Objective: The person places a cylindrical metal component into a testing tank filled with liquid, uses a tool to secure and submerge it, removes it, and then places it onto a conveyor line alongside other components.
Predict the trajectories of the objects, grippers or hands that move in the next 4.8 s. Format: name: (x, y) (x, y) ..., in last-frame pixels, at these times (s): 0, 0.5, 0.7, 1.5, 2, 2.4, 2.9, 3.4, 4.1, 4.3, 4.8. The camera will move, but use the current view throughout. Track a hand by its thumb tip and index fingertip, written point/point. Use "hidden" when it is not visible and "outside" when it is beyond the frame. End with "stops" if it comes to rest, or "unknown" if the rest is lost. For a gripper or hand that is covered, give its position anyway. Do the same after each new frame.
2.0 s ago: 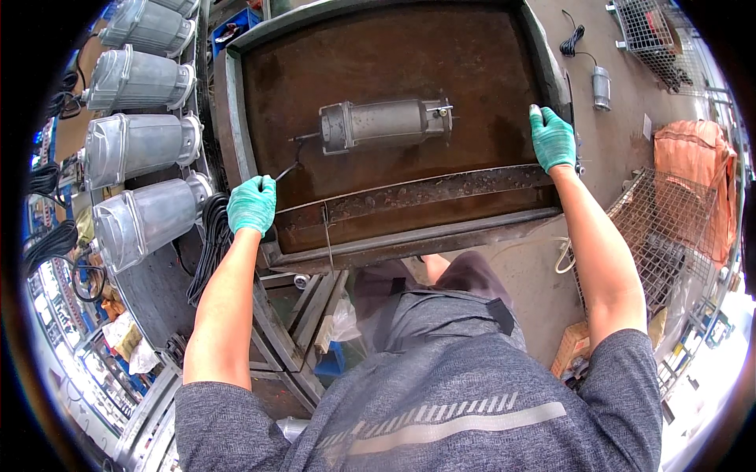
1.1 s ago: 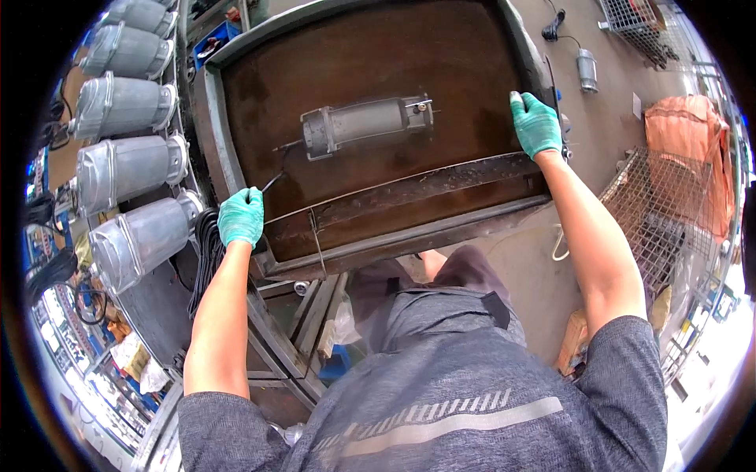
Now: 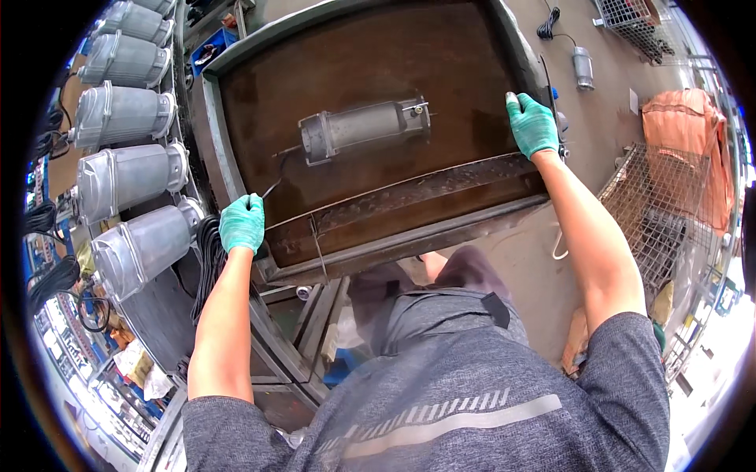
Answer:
right hand: (508, 93)/(514, 105) (509, 94)/(516, 106) (509, 94)/(516, 106) (510, 94)/(518, 105) (511, 95)/(517, 104) (511, 94)/(518, 104) (511, 93)/(519, 102) (464, 104)/(480, 102) (433, 110)/(441, 104) (436, 109)/(442, 105) (410, 102)/(417, 92)

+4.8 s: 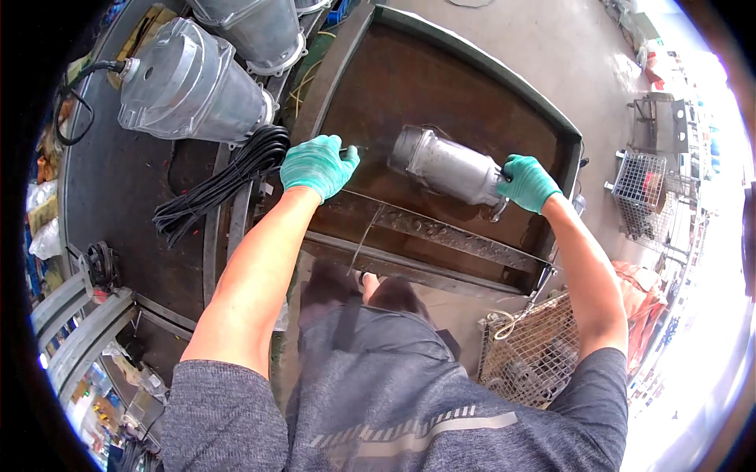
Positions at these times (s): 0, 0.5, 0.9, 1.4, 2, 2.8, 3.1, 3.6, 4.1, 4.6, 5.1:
silver cylindrical pump motor: (450, 168) (501, 192) (530, 256) (427, 272) (419, 261) (413, 256) stops
left hand: (350, 147)/(332, 153) (362, 148)/(335, 146) (324, 158)/(299, 163) (217, 217)/(213, 216) (283, 271)/(281, 245) (319, 223)/(317, 211) (325, 198)/(317, 198) (323, 199)/(325, 197) (321, 226)/(319, 210) (322, 221)/(325, 206) (318, 210)/(317, 221)
right hand: (499, 181)/(506, 178) (557, 189)/(564, 188) (613, 256)/(612, 255) (508, 286)/(506, 279) (490, 277)/(498, 270) (469, 258)/(477, 255) (472, 255)/(478, 251) (472, 254)/(479, 251) (476, 249)/(483, 246) (482, 247)/(490, 246) (482, 248)/(490, 250)

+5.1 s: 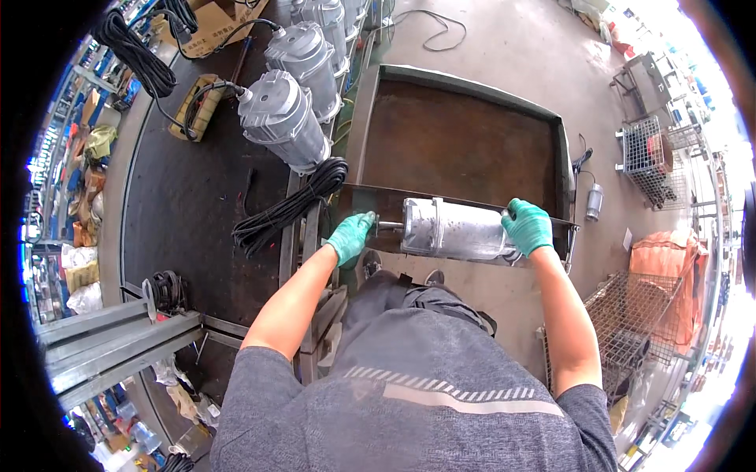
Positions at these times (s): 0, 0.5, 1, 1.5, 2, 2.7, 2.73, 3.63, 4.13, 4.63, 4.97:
left hand: (375, 213)/(374, 225) (370, 209)/(370, 223) (379, 211)/(375, 207) (414, 233)/(406, 201) (414, 230)/(405, 199) stops
right hand: (505, 213)/(513, 214) (505, 212)/(513, 213) (505, 208)/(514, 205) (509, 218)/(517, 225) (510, 232)/(510, 225) (513, 237)/(522, 231) (511, 240)/(522, 232) (524, 234)/(520, 222) (526, 235)/(526, 223) (520, 231)/(520, 219) (532, 229)/(528, 222)

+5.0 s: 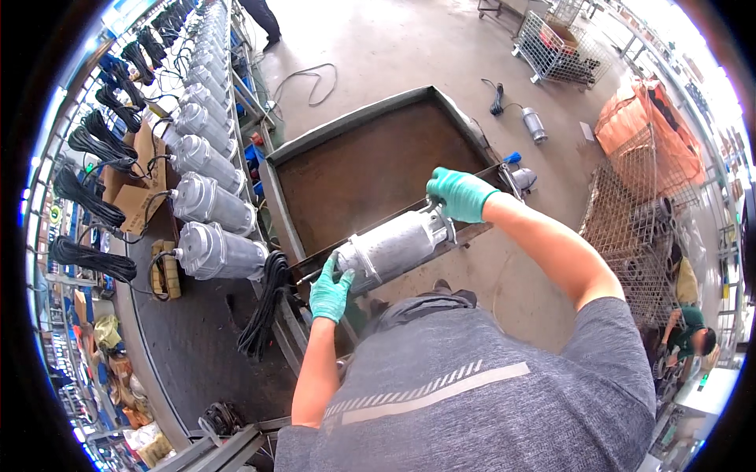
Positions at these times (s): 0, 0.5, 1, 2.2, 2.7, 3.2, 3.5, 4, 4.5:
silver cylindrical pump motor: (390, 248) (389, 249) (396, 248) (391, 254) (353, 410) (335, 456) stops
coiled black power cable: (265, 307) (265, 307) (265, 307) (248, 424) outside outside outside outside outside
small dark metal tool: (432, 203) (516, 192) hidden hidden hidden hidden hidden hidden hidden
left hand: (352, 273)/(334, 252) (349, 275)/(330, 253) (263, 322)/(248, 310) (277, 428)/(256, 431) unknown
right hand: (444, 204)/(436, 201) (518, 179)/(518, 180) (523, 195)/(523, 201) (430, 211)/(428, 221) (384, 369)/(385, 375) (359, 444)/(363, 444) (357, 443)/(362, 441) (353, 436)/(369, 434) (364, 419)/(373, 418)

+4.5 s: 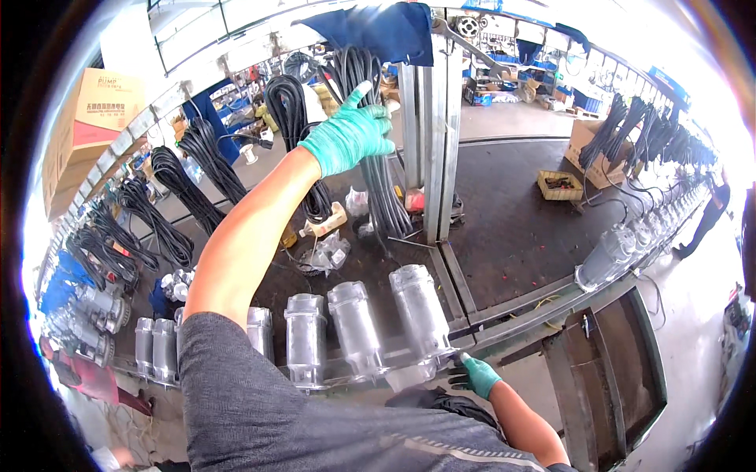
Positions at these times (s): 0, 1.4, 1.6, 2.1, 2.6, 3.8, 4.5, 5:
coiled black power cable: (372, 147) (363, 142) (357, 145) stops
left hand: (361, 141)/(377, 148) (359, 141)/(369, 147) (356, 146)/(362, 153) (407, 278)/(419, 265) (444, 358)/(442, 349) (550, 234)/(542, 221) (595, 139)/(583, 122) (597, 153)/(587, 140)
right hand: (461, 354)/(450, 361) (497, 370)/(487, 378) (494, 371)/(484, 378) (539, 402)/(534, 405) (520, 455)/(516, 458) outside outside (526, 467)/(517, 469)

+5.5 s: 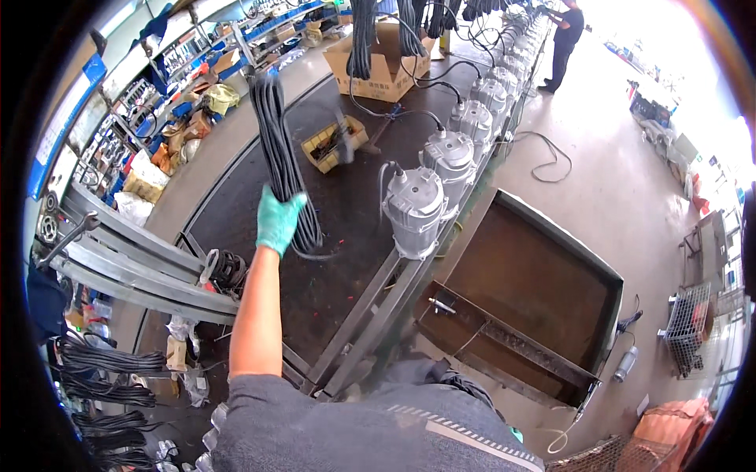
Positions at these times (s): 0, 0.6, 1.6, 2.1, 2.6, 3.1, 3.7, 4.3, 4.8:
silver cylindrical pump motor: (415, 211) (415, 211) (428, 315) (481, 345) (498, 353) (496, 354) (495, 352) (483, 346) (487, 346)
coiled black power cable: (282, 165) (312, 239) stops
small dark metal tool: hidden hidden hidden hidden hidden hidden hidden (577, 406) (586, 389)
left hand: (304, 195)/(283, 183) (380, 187)/(377, 175) (359, 251)/(376, 295) (429, 277)/(436, 312) (451, 307)/(453, 322) (463, 331)/(461, 310) (467, 343)/(473, 312) stops
right hand: (502, 427)/(499, 432) (504, 432)/(499, 434) (493, 339)/(482, 339) (534, 366)/(526, 370) (550, 366)/(546, 377) (554, 368)/(546, 373) (540, 375)/(542, 378) (570, 409)/(582, 410) (582, 399)/(584, 396)

